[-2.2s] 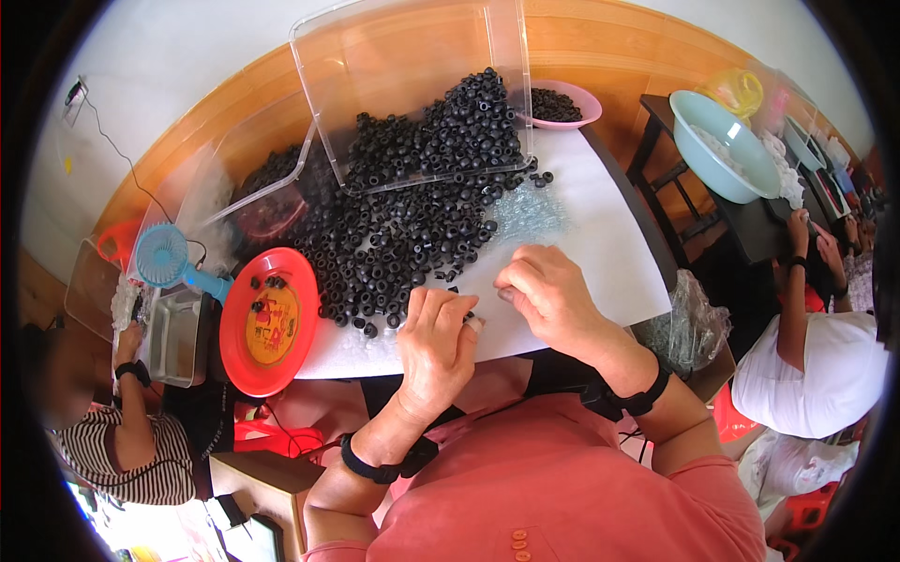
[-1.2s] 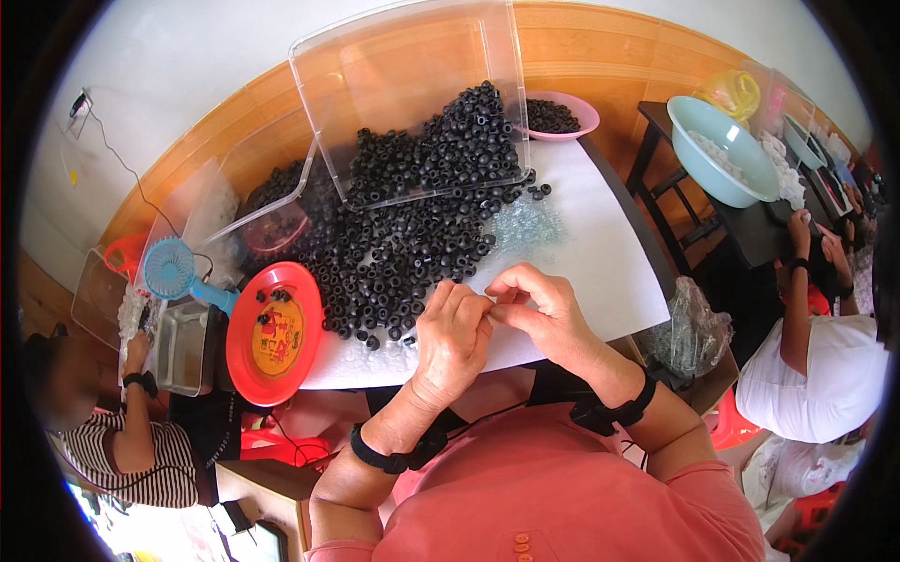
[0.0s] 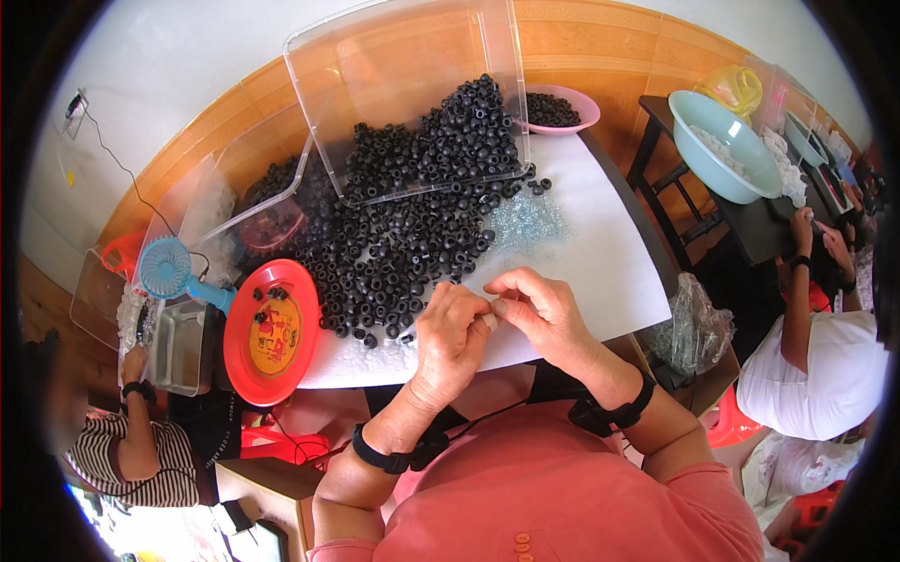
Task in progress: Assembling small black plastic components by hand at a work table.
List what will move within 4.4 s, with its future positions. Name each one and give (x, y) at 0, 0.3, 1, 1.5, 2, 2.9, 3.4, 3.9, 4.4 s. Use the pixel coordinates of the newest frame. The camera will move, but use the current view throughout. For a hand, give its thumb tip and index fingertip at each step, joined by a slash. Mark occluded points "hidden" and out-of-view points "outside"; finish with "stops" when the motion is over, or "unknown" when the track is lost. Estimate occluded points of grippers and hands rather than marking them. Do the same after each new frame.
right hand: (497, 301)/(495, 290) (498, 305)/(494, 292) (497, 306)/(496, 298) (499, 308)/(498, 299) (500, 319)/(495, 295) stops

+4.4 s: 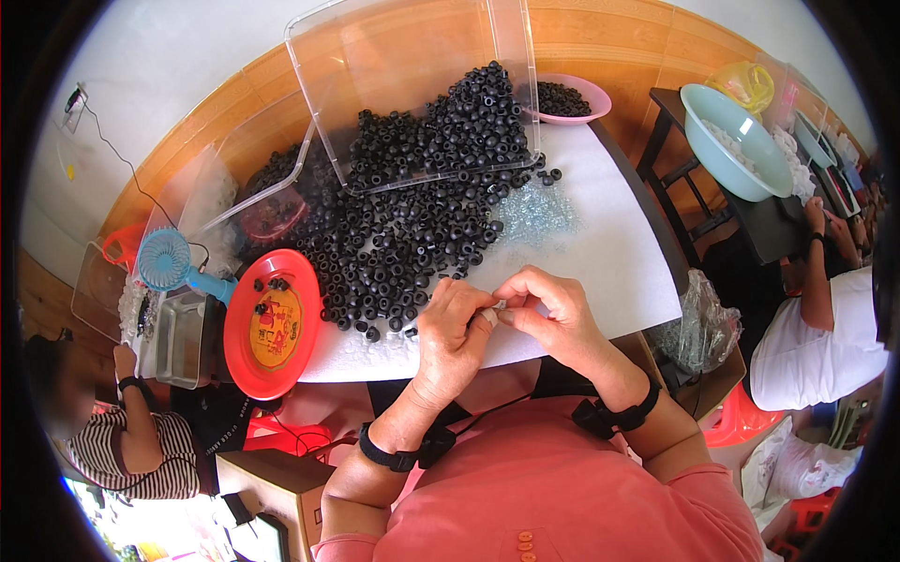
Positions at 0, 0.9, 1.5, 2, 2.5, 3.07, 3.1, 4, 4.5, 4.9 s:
small clear plastic piece: (501, 303) (501, 304) (501, 304) (499, 303) (507, 301) hidden hidden hidden hidden (503, 285)
left hand: (486, 313)/(491, 304) (486, 313)/(491, 304) (486, 314)/(491, 304) (484, 310)/(491, 301) (448, 327)/(451, 315) (455, 328)/(467, 313) (454, 329)/(467, 313) (456, 329)/(462, 314) (464, 311)/(474, 297) (495, 299)/(495, 287)
right hand: (505, 313)/(505, 297) (505, 312)/(505, 297) (505, 312)/(506, 297) (506, 312)/(503, 299) (509, 302)/(507, 288) (503, 318)/(498, 311) (502, 321)/(499, 314) (515, 299)/(506, 293) (512, 288)/(511, 284) (513, 287)/(509, 276)

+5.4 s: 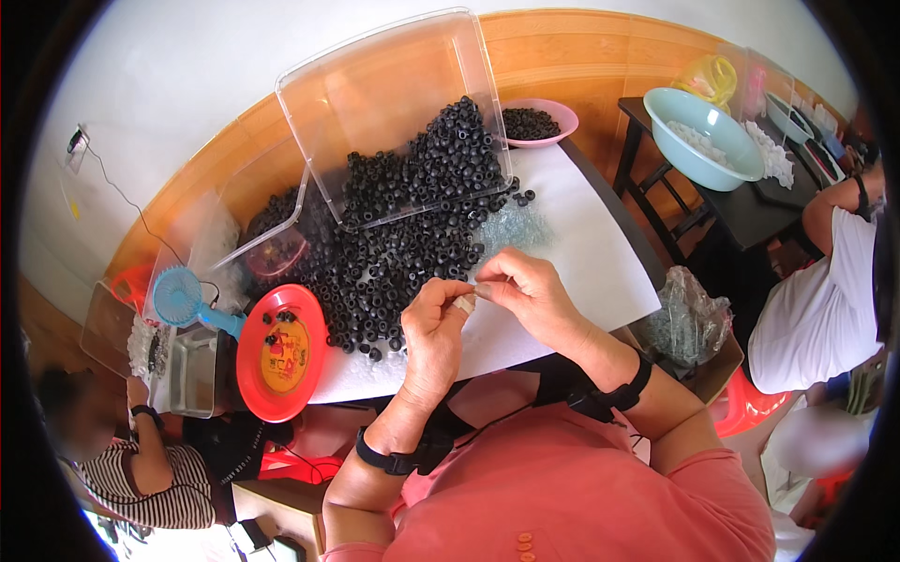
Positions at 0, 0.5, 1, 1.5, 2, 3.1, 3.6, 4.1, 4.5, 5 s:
black plastic ring cap: hidden hidden hidden hidden (469, 344) (448, 348) (410, 353) (446, 339) (456, 329) (457, 329)
small clear plastic piece: (472, 284) (491, 281) hidden hidden hidden hidden hidden hidden hidden hidden
left hand: (471, 298)/(471, 291) (463, 293)/(462, 282) (443, 352)/(446, 340) (431, 351)/(437, 334) (460, 342)/(466, 331) (434, 348)/(442, 336) (403, 355)/(410, 339) (437, 342)/(445, 327) (447, 333)/(454, 318) (449, 334)/(455, 319)
right hand: (482, 289)/(484, 277) (495, 281)/(504, 274) (506, 288)/(515, 285) (486, 326)/(494, 321) (472, 331)/(480, 330) (450, 333)/(458, 334) (480, 312)/(471, 307) (491, 300)/(492, 296) (485, 306)/(488, 301) (472, 313)/(479, 309)

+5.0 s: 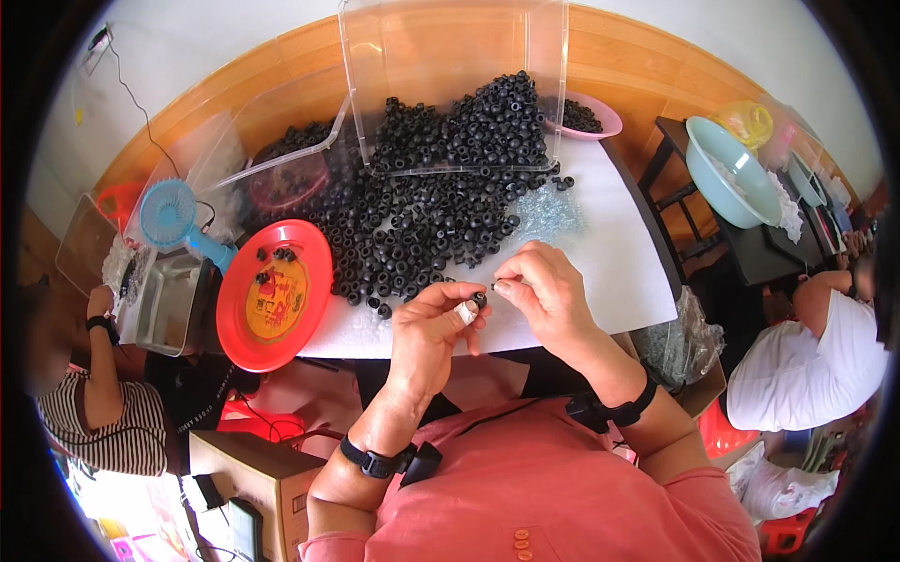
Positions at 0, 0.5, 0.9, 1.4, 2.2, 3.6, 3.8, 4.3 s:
left hand: (471, 303)/(479, 289) (475, 302)/(478, 289) (473, 303)/(477, 292) (477, 306)/(479, 295) (475, 312)/(478, 302) (469, 310)/(474, 302) (467, 304)/(471, 296) (479, 309)/(486, 309)
right hand: (500, 286)/(510, 282) (488, 291)/(497, 286) (483, 294)/(491, 292) (492, 295)/(500, 294) (489, 302)/(494, 301) (480, 322)/(490, 309) (480, 327)/(489, 315) (490, 315)/(502, 307)

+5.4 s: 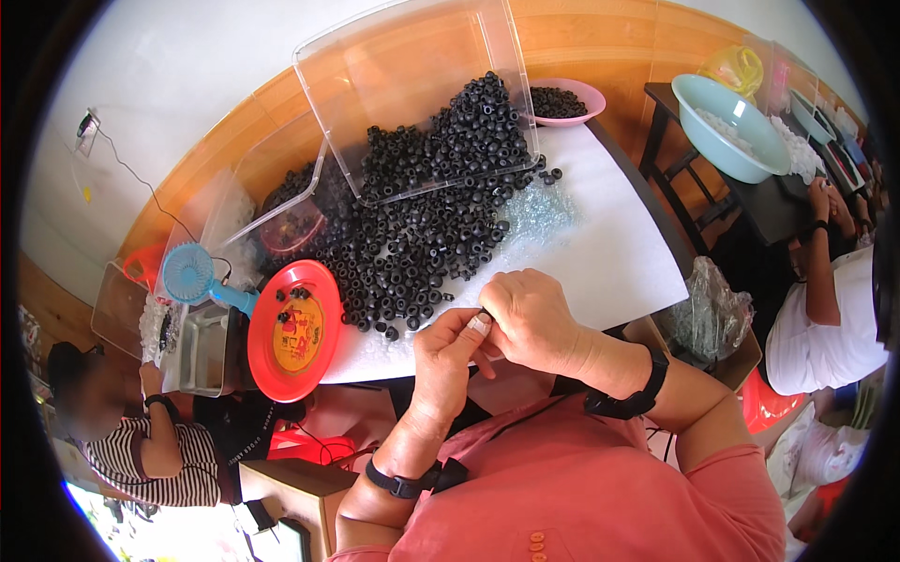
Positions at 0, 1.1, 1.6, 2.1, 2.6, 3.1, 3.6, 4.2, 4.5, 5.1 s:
black plastic ring cap: (485, 315) (486, 323) (488, 326) (489, 326) (492, 321) (497, 334) (508, 320) hidden hidden hidden
left hand: (484, 319)/(493, 322) (481, 326)/(489, 323) (482, 328)/(490, 327) (482, 329)/(491, 330) (485, 323)/(496, 327) (491, 331)/(498, 334) (467, 337)/(473, 319) (497, 336)/(507, 313) (507, 320)/(509, 306) (516, 326)/(514, 314)
right hand: (488, 318)/(496, 308) (495, 330)/(496, 320) (493, 310)/(498, 314) (495, 324)/(497, 319) (492, 327)/(497, 315) (487, 346)/(500, 329) (507, 328)/(518, 312) (516, 317)/(515, 307) (525, 304)/(527, 300) (533, 314)/(535, 306)

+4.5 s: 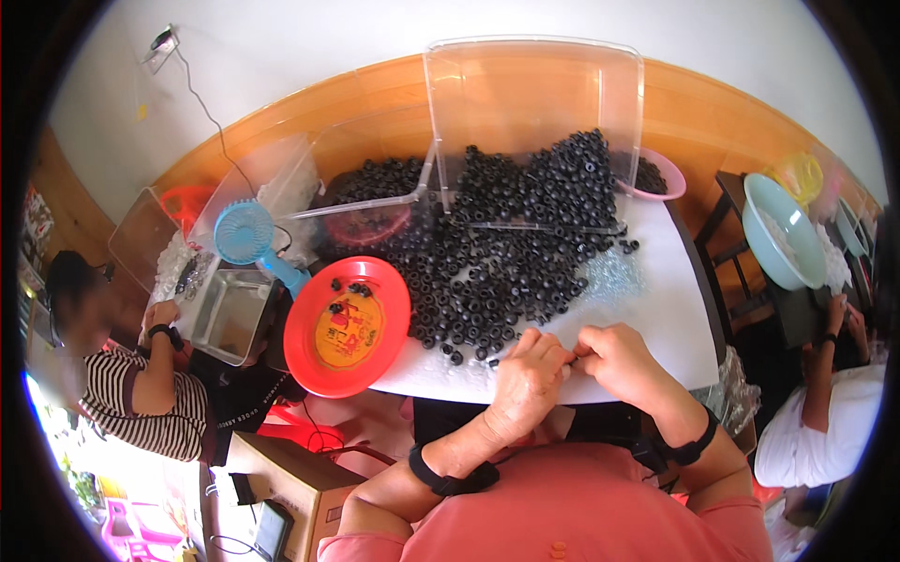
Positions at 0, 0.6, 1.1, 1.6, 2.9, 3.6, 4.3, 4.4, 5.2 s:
left hand: (560, 368)/(568, 356) (568, 375)/(570, 364) (546, 370)/(551, 364) (467, 333)/(467, 330) (579, 318)/(584, 311) (597, 343)/(600, 346) (539, 284)/(547, 272) (538, 276)/(548, 266) (562, 372)/(567, 362)
right hand: (581, 357)/(583, 353) (584, 367)/(587, 361) (558, 361)/(560, 356) (565, 356)/(572, 349) (629, 350)/(632, 347) (615, 352)/(622, 340) (597, 350)/(605, 343) (596, 351)/(605, 344) (577, 369)/(584, 361)

